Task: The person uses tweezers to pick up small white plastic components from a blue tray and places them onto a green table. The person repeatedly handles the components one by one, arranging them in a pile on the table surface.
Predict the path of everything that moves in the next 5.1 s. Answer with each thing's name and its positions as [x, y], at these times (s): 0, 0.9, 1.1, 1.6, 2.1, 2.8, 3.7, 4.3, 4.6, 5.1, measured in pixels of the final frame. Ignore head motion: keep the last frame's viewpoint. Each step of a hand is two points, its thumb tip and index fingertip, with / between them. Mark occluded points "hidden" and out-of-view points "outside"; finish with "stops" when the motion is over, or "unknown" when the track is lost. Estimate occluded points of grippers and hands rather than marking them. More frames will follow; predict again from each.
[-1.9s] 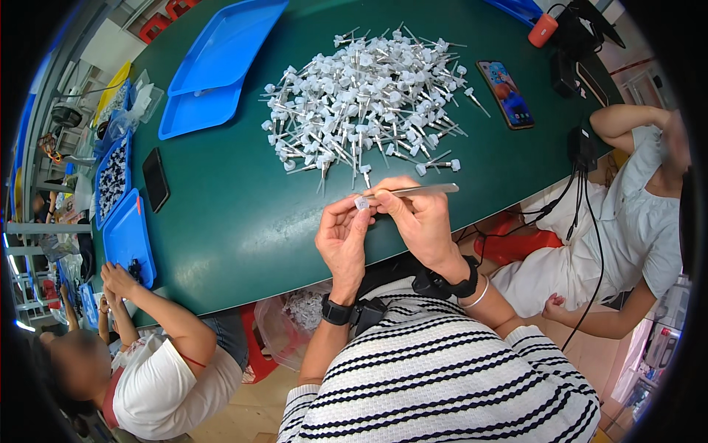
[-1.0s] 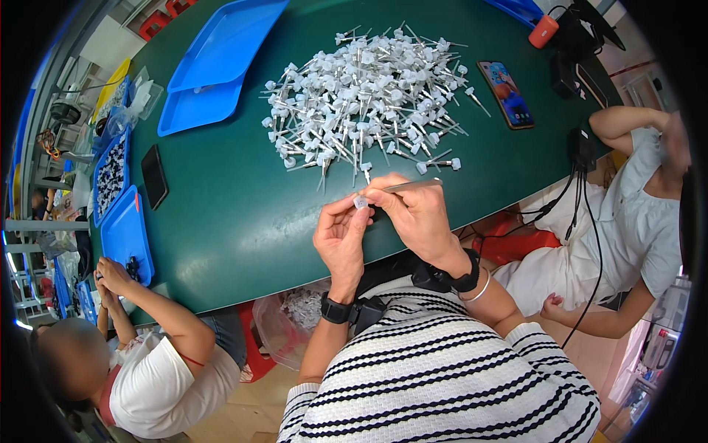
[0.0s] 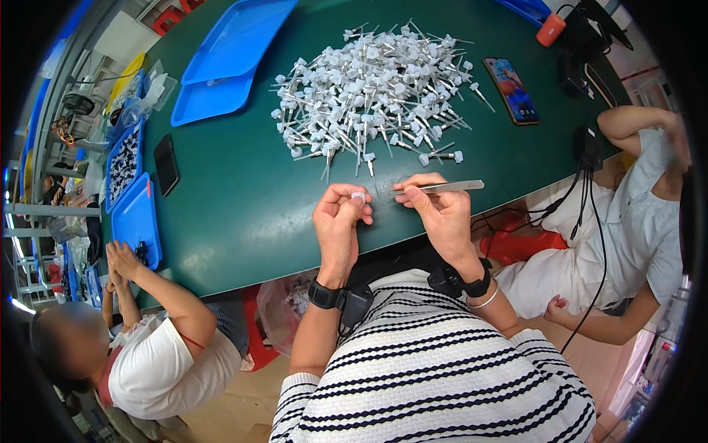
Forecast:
metal tweezers: [437, 187] [446, 191] [442, 186] [443, 186] [451, 172] [441, 188] [432, 187] stops
white plastic component with metal stem: hidden hidden hidden hidden [355, 191] [373, 195] stops
left hand: [359, 193]/[360, 191] [290, 321]/[286, 309] [288, 265]/[285, 263] [336, 146]/[325, 148] [358, 197]/[352, 187] [374, 205]/[367, 190] [378, 199]/[370, 185] stops
right hand: [408, 188]/[404, 186] [422, 192]/[416, 191] [419, 186]/[413, 186] [424, 184]/[419, 182] [434, 167]/[421, 164] [415, 184]/[406, 174] [403, 185]/[394, 177] [404, 186]/[393, 179] [403, 186]/[392, 179] [398, 186]/[390, 184]

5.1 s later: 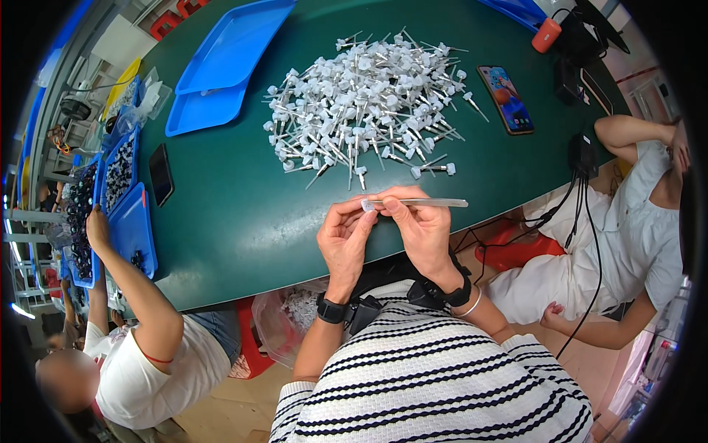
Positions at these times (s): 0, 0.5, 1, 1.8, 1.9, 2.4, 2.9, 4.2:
metal tweezers: [418, 202] [414, 204] [392, 204] [422, 197] stops
right hand: [389, 201]/[381, 198] [383, 201]/[380, 200] [373, 205]/[372, 201] [394, 193]/[385, 192] stops

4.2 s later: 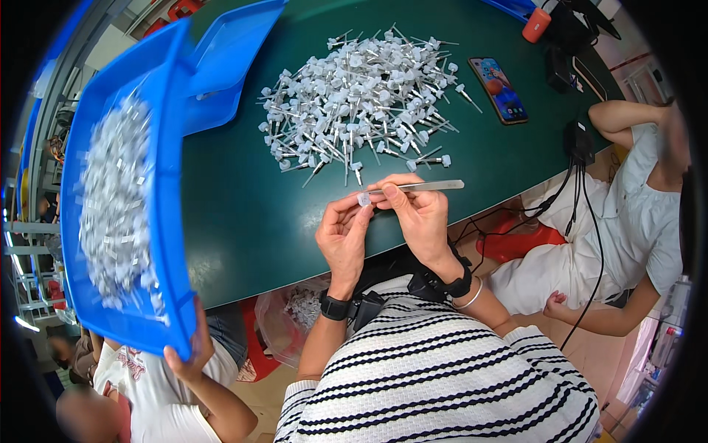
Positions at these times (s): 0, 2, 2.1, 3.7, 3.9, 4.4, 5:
metal tweezers: [416, 187] [406, 189] [408, 188] [430, 194] [433, 196] [433, 197] [440, 189]
white plastic component with metal stem: [364, 199] [362, 200] [362, 200] [348, 218] [296, 325] hidden hidden
white plastic component with metal stem: [356, 169] [356, 169] [356, 169] [356, 169] [356, 169] [354, 173] [391, 196]
left hand: [366, 207]/[359, 195] [363, 208]/[358, 196] [362, 208]/[358, 196] [338, 219]/[348, 210] [292, 315]/[293, 308] [364, 179]/[349, 181] [392, 203]/[390, 193]
right hand: [388, 187]/[379, 184] [380, 194]/[379, 193] [382, 194]/[380, 193] [405, 192]/[402, 190] [409, 195]/[404, 192] [407, 197]/[402, 193] [425, 185]/[414, 180]

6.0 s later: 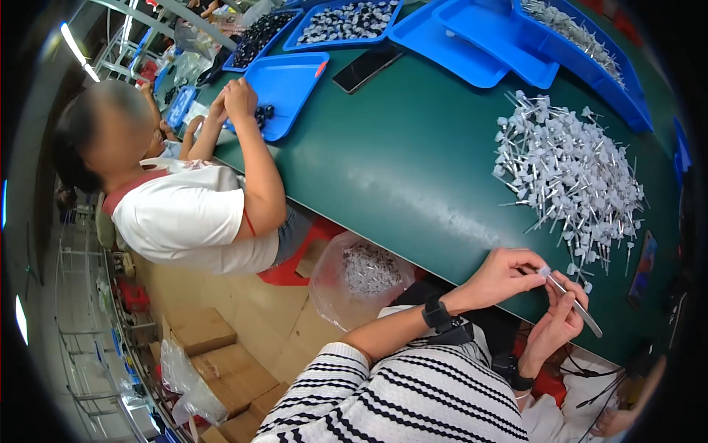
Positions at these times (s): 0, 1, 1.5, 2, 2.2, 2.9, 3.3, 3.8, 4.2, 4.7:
right hand: [572, 293]/[568, 280] [574, 292]/[574, 281] [564, 291]/[566, 279] [561, 286]/[562, 275] [562, 285]/[561, 275] [562, 285]/[559, 276] [562, 284]/[560, 275] [562, 284]/[558, 277] [557, 283]/[559, 278] [564, 290]/[562, 278]

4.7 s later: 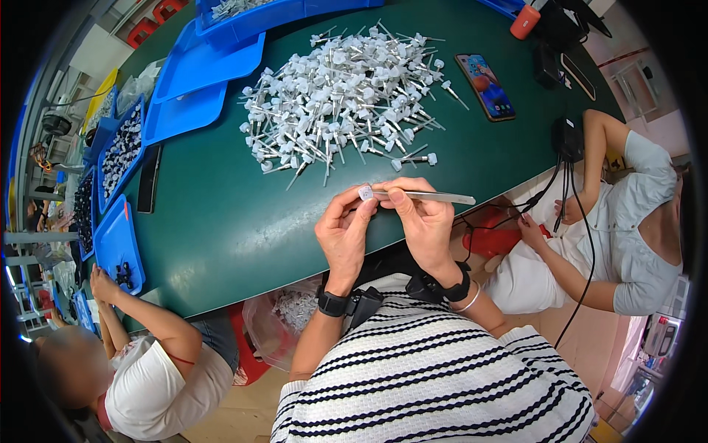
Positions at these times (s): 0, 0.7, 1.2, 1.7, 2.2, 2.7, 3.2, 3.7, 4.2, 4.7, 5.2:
metal tweezers: [423, 195] [423, 194] [422, 194] [420, 191] [389, 177] [425, 186] [420, 188] [422, 188] [422, 191] [420, 217] [421, 214]
white plastic component with metal stem: [366, 193] [366, 193] [367, 193] [367, 194] [365, 192] [354, 198] [343, 215] hidden hidden hidden hidden
white plastic component with metal stem: hidden hidden hidden hidden hidden hidden hidden hidden [289, 149] [358, 218] [363, 212]
left hand: [370, 202]/[364, 188] [371, 203]/[365, 188] [372, 203]/[366, 189] [371, 204]/[365, 189] [370, 203]/[364, 188] [357, 198]/[360, 191] [344, 208]/[351, 207] [275, 266]/[274, 264] [304, 167]/[300, 164] [358, 225]/[356, 208] [364, 222]/[362, 203]
right hand: [395, 192]/[386, 184] [396, 190]/[388, 183] [393, 190]/[384, 186] [388, 186]/[384, 185] [375, 184]/[379, 187] [401, 183]/[394, 180] [397, 185]/[390, 183] [400, 186]/[394, 180] [397, 191]/[390, 187] [390, 215]/[380, 204] [391, 212]/[382, 201]

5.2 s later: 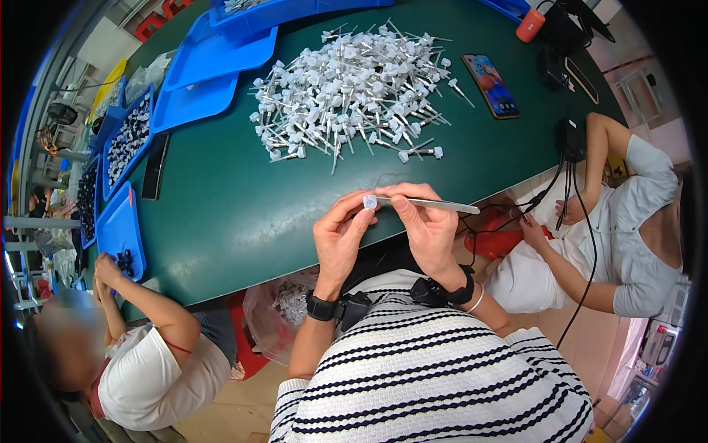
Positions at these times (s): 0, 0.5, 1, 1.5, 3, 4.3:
right hand: [398, 200]/[389, 190] [394, 198]/[385, 190] [393, 198]/[385, 193] [391, 200]/[385, 194] [387, 194]/[380, 189] [386, 192]/[384, 191]

